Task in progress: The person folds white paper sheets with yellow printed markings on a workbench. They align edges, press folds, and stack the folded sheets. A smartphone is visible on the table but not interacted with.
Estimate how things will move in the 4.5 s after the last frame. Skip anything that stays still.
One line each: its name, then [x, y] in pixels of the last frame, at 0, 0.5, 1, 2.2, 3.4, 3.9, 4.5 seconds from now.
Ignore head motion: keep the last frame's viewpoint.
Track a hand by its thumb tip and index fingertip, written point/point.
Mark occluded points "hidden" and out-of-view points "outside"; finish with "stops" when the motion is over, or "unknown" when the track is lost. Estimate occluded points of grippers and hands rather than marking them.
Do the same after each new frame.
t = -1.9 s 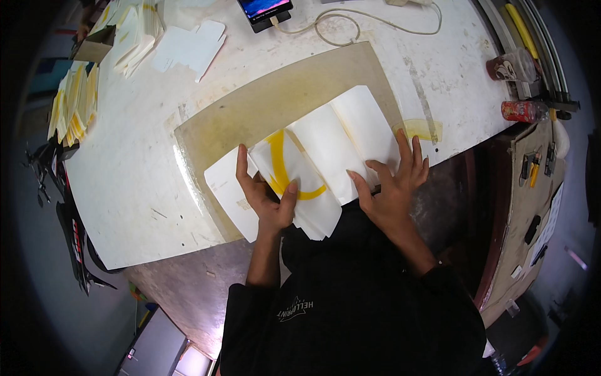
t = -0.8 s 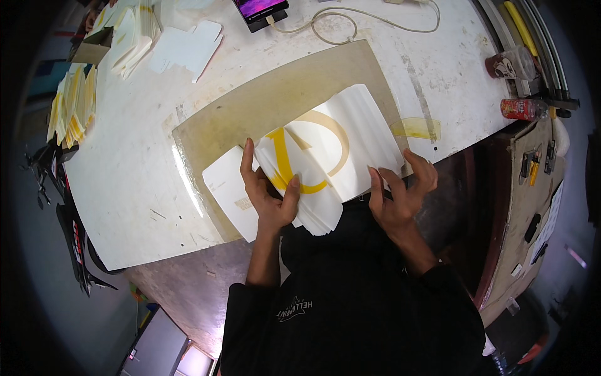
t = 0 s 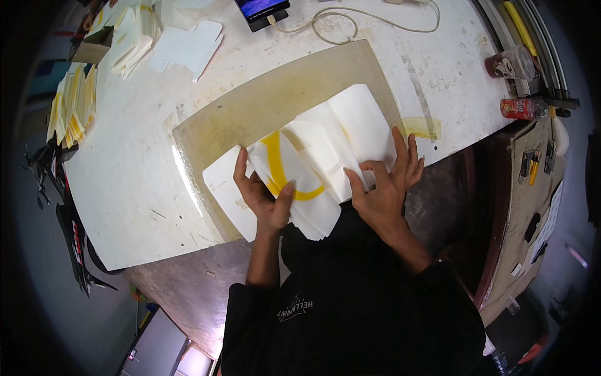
left hand: [291, 181]/[239, 148] [295, 179]/[249, 143] [296, 179]/[250, 143] [297, 180]/[250, 143] [297, 180]/[248, 145] [304, 174]/[249, 137] [296, 173]/[244, 138]
right hand: [352, 173]/[366, 172] [355, 170]/[366, 171] [357, 174]/[362, 179] [348, 155]/[359, 157] [331, 204]/[321, 148] [302, 233]/[309, 167] [322, 219]/[332, 164]

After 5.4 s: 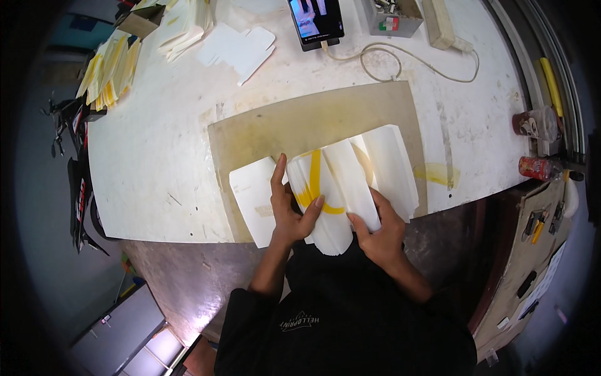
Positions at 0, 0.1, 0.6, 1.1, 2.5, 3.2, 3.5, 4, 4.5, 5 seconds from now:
right hand: [356, 213]/[366, 188] [348, 224]/[359, 195] [314, 261]/[322, 217] [321, 264]/[328, 223] [406, 199]/[410, 196] [366, 207]/[378, 197] [371, 193]/[380, 191] [362, 204]/[367, 200] [327, 233]/[332, 223] [394, 197]/[414, 178]

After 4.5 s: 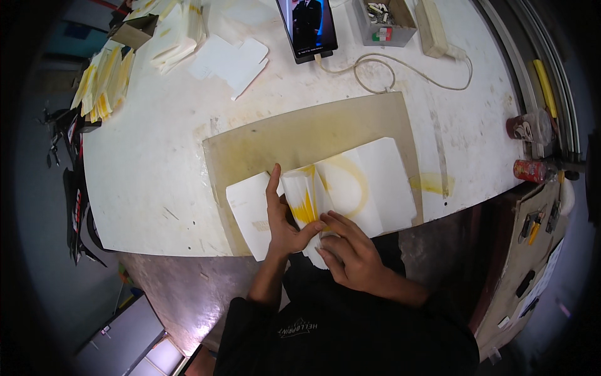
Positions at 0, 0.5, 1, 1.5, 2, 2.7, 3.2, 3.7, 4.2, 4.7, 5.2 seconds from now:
left hand: [320, 215]/[277, 167] [310, 210]/[269, 169] [311, 211]/[270, 169] [311, 211]/[271, 170] [303, 212]/[264, 170] [318, 210]/[276, 165] [314, 209]/[273, 167] [314, 210]/[274, 167] [314, 209]/[272, 168] [301, 212]/[261, 169] [299, 213]/[259, 170]
right hand: [324, 250]/[328, 240] [389, 211]/[409, 193] [394, 204]/[410, 192] [402, 211]/[407, 210] [364, 219]/[376, 207] [330, 243]/[330, 234] [395, 203]/[411, 191] [403, 203]/[408, 203] [404, 207]/[411, 196] [359, 231]/[367, 219] [362, 209]/[373, 204]

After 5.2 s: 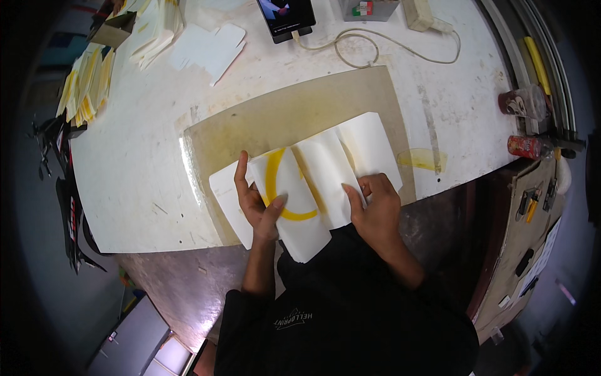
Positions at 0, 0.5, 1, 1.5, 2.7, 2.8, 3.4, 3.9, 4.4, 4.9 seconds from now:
stack of white paper sheets with yellow ring print: [304, 184] [311, 179] [309, 181] [307, 182] [311, 178] [310, 178] [313, 177] [306, 183] [310, 179] [315, 175]
left hand: [284, 196]/[242, 154] [303, 193]/[255, 148] [299, 192]/[251, 150] [300, 194]/[255, 149] [308, 194]/[258, 146] [306, 193]/[259, 147] [296, 189]/[254, 149] unknown
right hand: [351, 189]/[362, 183] [346, 210]/[361, 190] [388, 180]/[398, 176] [393, 180]/[400, 176] [324, 228]/[319, 210] [322, 234]/[317, 213] [382, 182]/[399, 174] [363, 208]/[370, 192] [383, 197]/[387, 184] [389, 188]/[398, 180]

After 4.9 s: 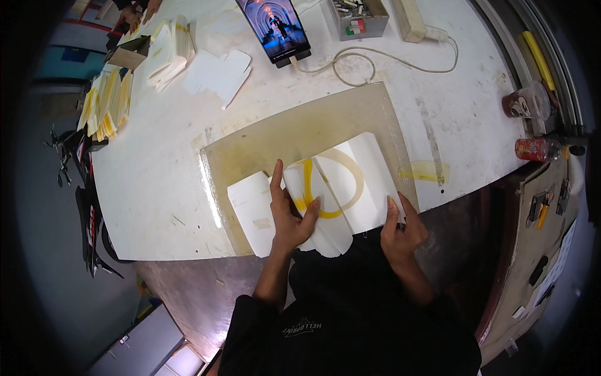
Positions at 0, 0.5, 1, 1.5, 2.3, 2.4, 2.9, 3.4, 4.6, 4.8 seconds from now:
left hand: [315, 199]/[276, 162] [321, 200]/[284, 160] [320, 200]/[282, 161] [318, 200]/[276, 162] [327, 205]/[282, 160] [325, 203]/[281, 160] stops
right hand: [392, 201]/[401, 192] [399, 194]/[405, 188] [402, 193]/[412, 184] [373, 223]/[381, 218] [331, 245]/[339, 237] [350, 237]/[358, 227] [402, 200]/[409, 195] [403, 202]/[410, 192] [402, 197]/[412, 191] [400, 200]/[407, 195]

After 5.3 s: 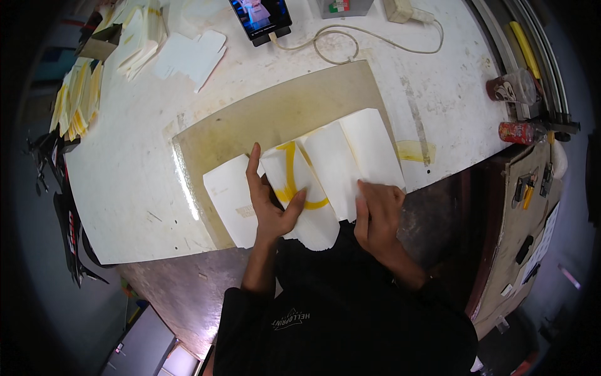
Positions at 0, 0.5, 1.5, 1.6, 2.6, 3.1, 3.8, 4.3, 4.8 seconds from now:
right hand: [353, 201]/[361, 184] [340, 218]/[350, 200] [385, 189]/[391, 184] [381, 193]/[386, 187] [379, 189]/[392, 175] [390, 184]/[395, 181] [363, 217]/[385, 192] [383, 195]/[389, 186] [391, 177]/[395, 176]

